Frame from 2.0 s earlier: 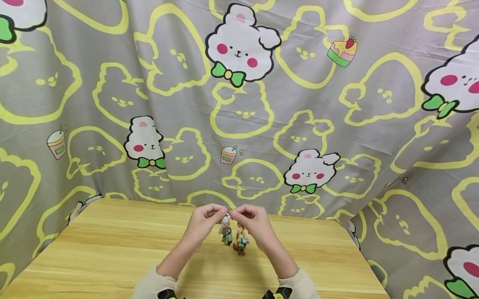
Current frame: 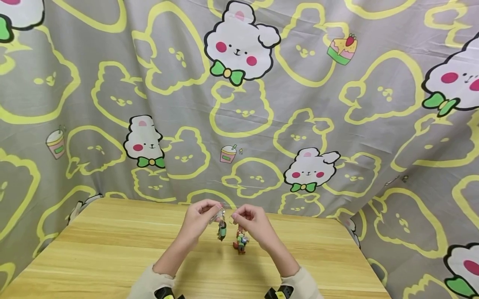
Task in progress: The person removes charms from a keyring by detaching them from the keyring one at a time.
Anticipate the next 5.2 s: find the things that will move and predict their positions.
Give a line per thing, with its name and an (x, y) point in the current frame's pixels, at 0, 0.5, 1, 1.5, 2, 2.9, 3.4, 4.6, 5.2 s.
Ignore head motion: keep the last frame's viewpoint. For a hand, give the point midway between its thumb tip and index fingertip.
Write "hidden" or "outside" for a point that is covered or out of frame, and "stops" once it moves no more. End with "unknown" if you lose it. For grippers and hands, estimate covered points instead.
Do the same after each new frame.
pink charm: hidden (247, 234) (254, 242) (254, 247) (253, 243) (252, 240) (252, 240) stops
green-shirted gray figure charm: (222, 230) (214, 232) (203, 233) (201, 233) (204, 234) (205, 234) (207, 235) (221, 237) (227, 240)
keyring with silver key: (219, 217) (211, 218) (200, 218) (198, 219) (199, 219) (199, 219) (201, 220) (216, 222) (221, 222)
left hand: (221, 208) (214, 210) (204, 211) (202, 211) (203, 211) (203, 212) (206, 212) (220, 213) (223, 214)
right hand: (231, 219) (244, 220) (254, 229) (254, 234) (253, 231) (251, 229) (251, 230) (228, 212) (222, 221)

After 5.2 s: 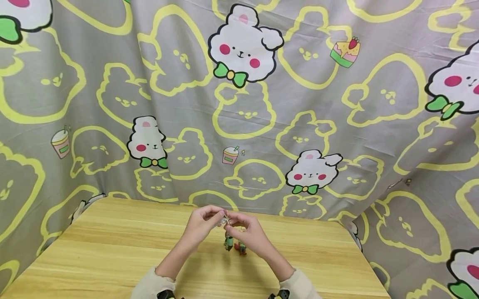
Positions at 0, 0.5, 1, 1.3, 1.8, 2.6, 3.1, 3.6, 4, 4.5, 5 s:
green-shirted gray figure charm: (229, 241) (243, 242) (245, 239) (244, 238) (246, 239) (246, 239) (246, 239) (247, 238) stops

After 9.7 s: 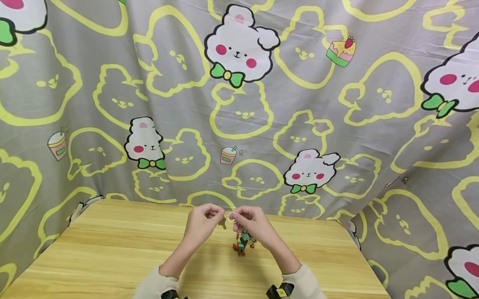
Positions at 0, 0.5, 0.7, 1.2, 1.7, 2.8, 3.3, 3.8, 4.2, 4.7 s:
green-shirted gray figure charm: (246, 238) (245, 239) (245, 240) (240, 242) (235, 244) (223, 251) (224, 248) stops
keyring with silver key: (222, 223) (222, 222) (222, 222) (217, 216) (211, 222) (205, 244) (210, 245) (211, 242) (212, 239) (210, 238)
left hand: (224, 214) (223, 214) (221, 213) (217, 207) (213, 212) (210, 236) (213, 236) (214, 235) (213, 232) (211, 231)
right hand: (230, 219) (229, 221) (228, 224) (229, 224) (231, 221) (223, 229) (224, 225) stops

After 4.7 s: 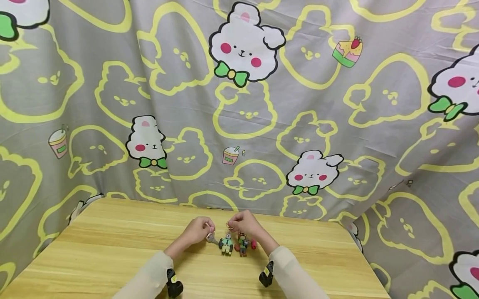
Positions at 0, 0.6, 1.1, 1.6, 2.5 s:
keyring with silver key: (212, 238) (210, 235) (212, 233) (212, 228) (212, 228)
left hand: (212, 232) (210, 230) (210, 228) (206, 224) (210, 223)

